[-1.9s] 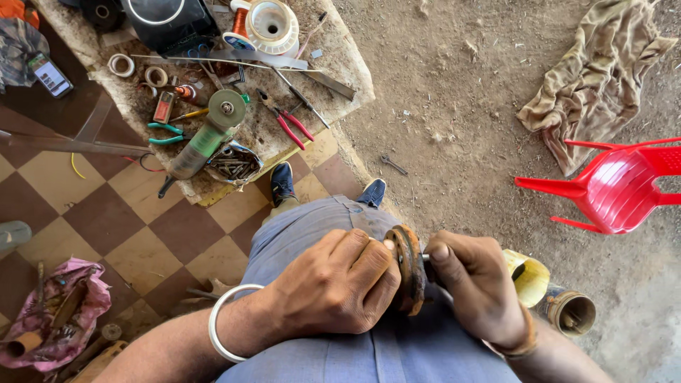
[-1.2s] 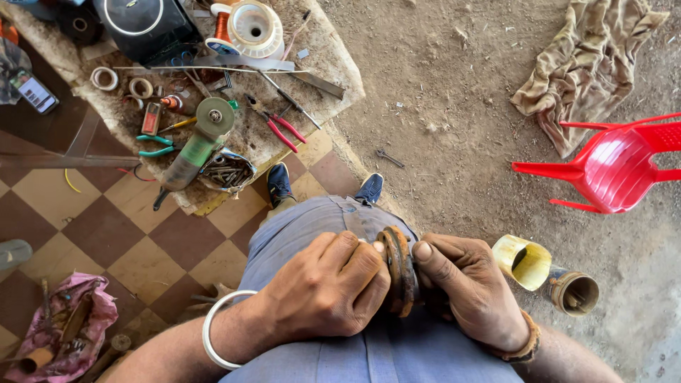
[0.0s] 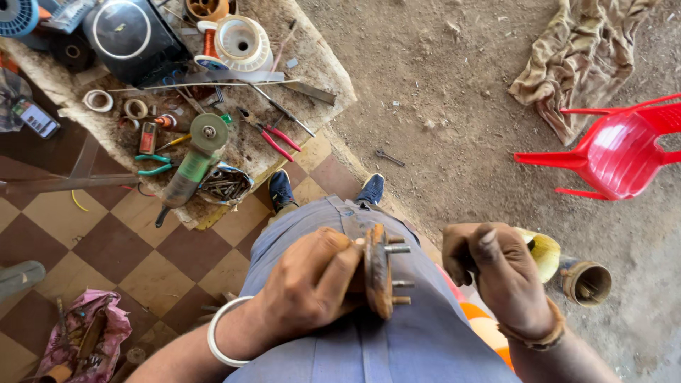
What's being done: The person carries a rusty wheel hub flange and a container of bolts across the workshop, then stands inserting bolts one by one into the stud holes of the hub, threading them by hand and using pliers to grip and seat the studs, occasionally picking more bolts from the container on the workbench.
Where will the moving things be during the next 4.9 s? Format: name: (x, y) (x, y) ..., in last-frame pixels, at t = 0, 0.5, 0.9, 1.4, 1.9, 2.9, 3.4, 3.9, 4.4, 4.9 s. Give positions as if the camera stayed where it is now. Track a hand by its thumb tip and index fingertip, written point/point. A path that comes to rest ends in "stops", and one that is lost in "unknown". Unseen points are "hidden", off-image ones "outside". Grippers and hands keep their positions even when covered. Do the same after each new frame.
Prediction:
rusty wheel hub flange with studs: (377, 271) (358, 250) (352, 244) (350, 250) (351, 256) (387, 296) (387, 290) (356, 275) (361, 279) (362, 268)
left hand: (377, 288)/(361, 248) (392, 301)/(370, 237) (386, 284)/(360, 233) (379, 293)/(359, 242) (384, 301)/(362, 251) (371, 301)/(368, 283) (372, 306)/(371, 287) (381, 317)/(350, 260) (392, 331)/(361, 266) (391, 320)/(355, 258)
right hand: (483, 232)/(454, 272) (421, 277)/(412, 252) (409, 251)/(404, 229) (402, 249)/(396, 231) (406, 247)/(398, 231) (401, 271)/(402, 262) (408, 274)/(413, 283) (413, 278)/(406, 266) (407, 307)/(394, 288) (395, 284)/(398, 283)

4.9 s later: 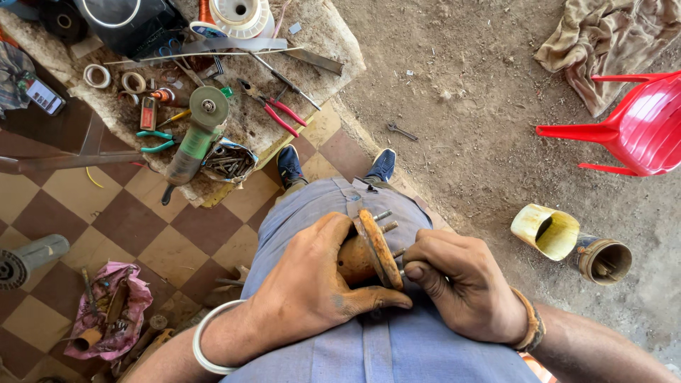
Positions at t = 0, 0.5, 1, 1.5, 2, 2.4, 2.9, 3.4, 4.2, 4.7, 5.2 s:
rusty wheel hub flange with studs: (370, 253) (380, 243) (376, 240) (349, 250) (352, 247) (339, 224) (330, 216) (326, 213) (334, 219) (359, 242) (273, 249)
left hand: (402, 310)/(363, 242) (393, 288)/(354, 242) (395, 283)/(362, 230) (362, 336)/(359, 224) (317, 318)/(353, 211) (276, 193)/(363, 219) (270, 181)/(357, 211) (267, 178)/(353, 210) (288, 207)/(345, 209) (398, 300)/(365, 229) (318, 302)/(293, 237)
right hand: (407, 271)/(410, 270) (415, 244)/(418, 266) (407, 243)/(414, 264) (428, 224)/(425, 230) (417, 231)/(421, 231) (411, 228)/(416, 226) (396, 226)/(401, 221) (390, 224)/(397, 219) (403, 216)/(412, 214) (402, 279)/(378, 248) (341, 98)/(346, 102)

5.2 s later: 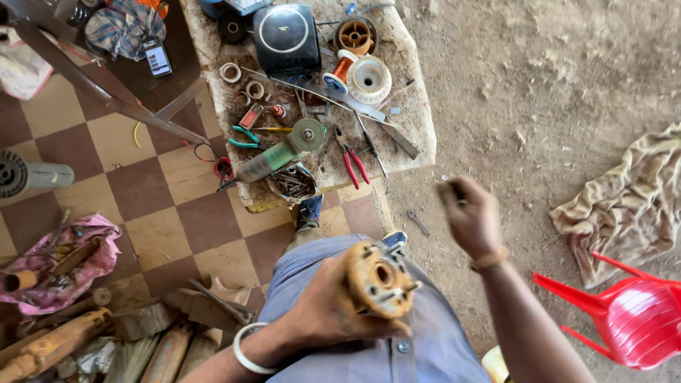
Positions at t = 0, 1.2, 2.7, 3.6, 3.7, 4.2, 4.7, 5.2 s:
rusty wheel hub flange with studs: (378, 281) (312, 262) (462, 346) (438, 330) (429, 326) (390, 287) (411, 302) (409, 295)
red-handled pliers: (350, 157) (407, 218) (457, 343) (443, 316) (441, 311) (449, 318) (445, 335) (452, 314)
left hand: (407, 340)/(396, 278) (341, 310)/(316, 221) (469, 358)/(513, 316) (464, 312)/(429, 293) (447, 308)/(401, 294) (431, 279)/(359, 239) (414, 330)/(455, 259) (451, 288)/(412, 238)
right hand: (439, 187)/(438, 190) (399, 238)/(393, 231) (480, 371)/(472, 364) (414, 347)/(430, 324) (413, 350)/(426, 336) (464, 368)/(436, 354) (462, 378)/(457, 368) (457, 353)/(445, 352)

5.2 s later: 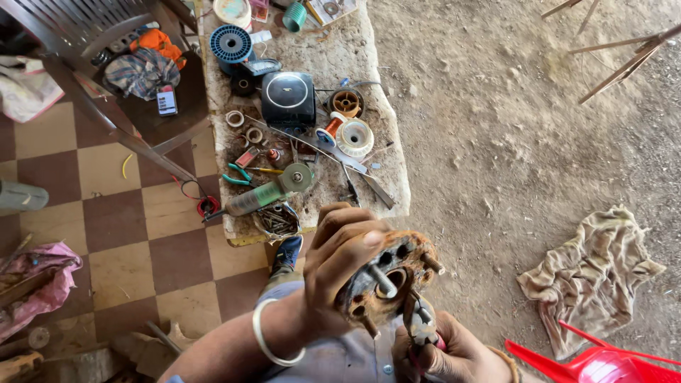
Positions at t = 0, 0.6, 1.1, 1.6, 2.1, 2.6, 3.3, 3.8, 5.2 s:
rusty wheel hub flange with studs: (387, 280) (375, 295) (391, 304) (391, 326) (374, 254) (365, 259) (378, 273) (376, 286) (373, 291)
red-handled pliers: (422, 328) (416, 341) (421, 350) (412, 372) (427, 340) (436, 330) (412, 311) (414, 301) (449, 312)
left hand: (420, 282)/(392, 228) (413, 296)/(370, 240) (418, 321)/(399, 254) (398, 346)/(420, 277) (403, 305)/(375, 217) (332, 221)/(376, 242) (358, 232)/(389, 254) (362, 245)/(377, 258) (392, 322)/(376, 286)
right hand: (425, 357)/(416, 366) (411, 371)/outside outside outside (445, 382)/(402, 363) (430, 346)/(401, 339) (421, 329)/(419, 299) (425, 312)/(431, 291) (441, 329)/(436, 319)

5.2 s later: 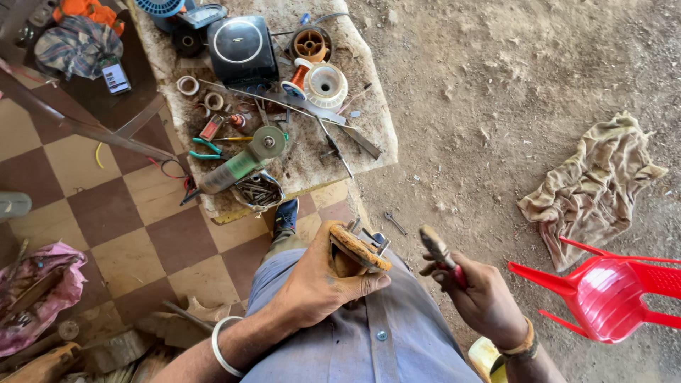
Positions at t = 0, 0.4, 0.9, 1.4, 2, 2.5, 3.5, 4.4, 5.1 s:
rusty wheel hub flange with studs: (358, 251) (358, 257) (358, 262) (358, 262) (359, 265) (353, 253) (351, 258) (347, 256) (352, 262)
red-handled pliers: (444, 257) (411, 271) (404, 272) (407, 274) (408, 284) (404, 276) (399, 277) stops
left hand: (381, 281)/(361, 245) (382, 286)/(362, 247) (384, 295)/(364, 250) (382, 291)/(361, 252) (378, 298)/(363, 250) (369, 280)/(342, 224) (364, 288)/(340, 226) (366, 285)/(339, 227) (368, 291)/(352, 232)
right hand: (437, 276)/(431, 266) (424, 285)/(405, 245) (419, 288)/(400, 248) (412, 288)/(406, 279) (423, 295)/(408, 273) (422, 298)/(417, 277) (415, 298)/(411, 278) (416, 295)/(411, 280) (417, 296)/(408, 274)

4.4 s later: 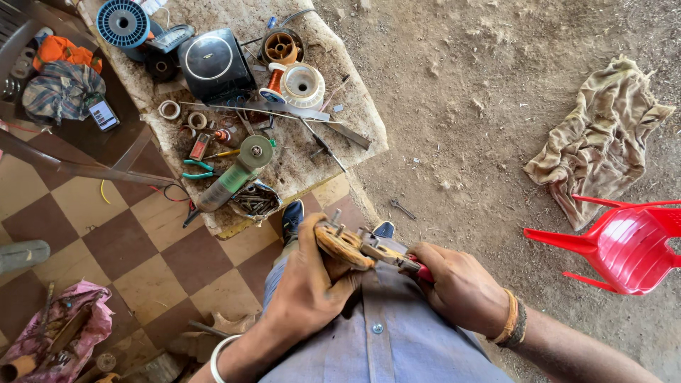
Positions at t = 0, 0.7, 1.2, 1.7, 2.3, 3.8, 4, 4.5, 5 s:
rusty wheel hub flange with studs: (343, 247) (349, 252) (343, 247) (346, 249) (345, 253) (339, 246) (342, 250) (348, 262) (297, 261)
red-handled pliers: (399, 260) (399, 261) (395, 256) (399, 260) (414, 248) (393, 262) (392, 261) (403, 270) (386, 203)
left hand: (365, 273)/(329, 220) (369, 277)/(344, 223) (362, 266)/(316, 210) (368, 273)/(329, 216) (370, 282)/(341, 233) (346, 269)/(306, 213) (347, 272)/(309, 216) (375, 294)/(342, 231) (326, 276)/(292, 241)
right hand: (420, 274)/(413, 260) (420, 275)/(408, 255) (422, 282)/(418, 264) (419, 282)/(414, 261) (422, 270)/(423, 268) (408, 289)/(407, 262) (401, 282)/(413, 272) (418, 282)/(400, 244) (378, 218)/(388, 227)

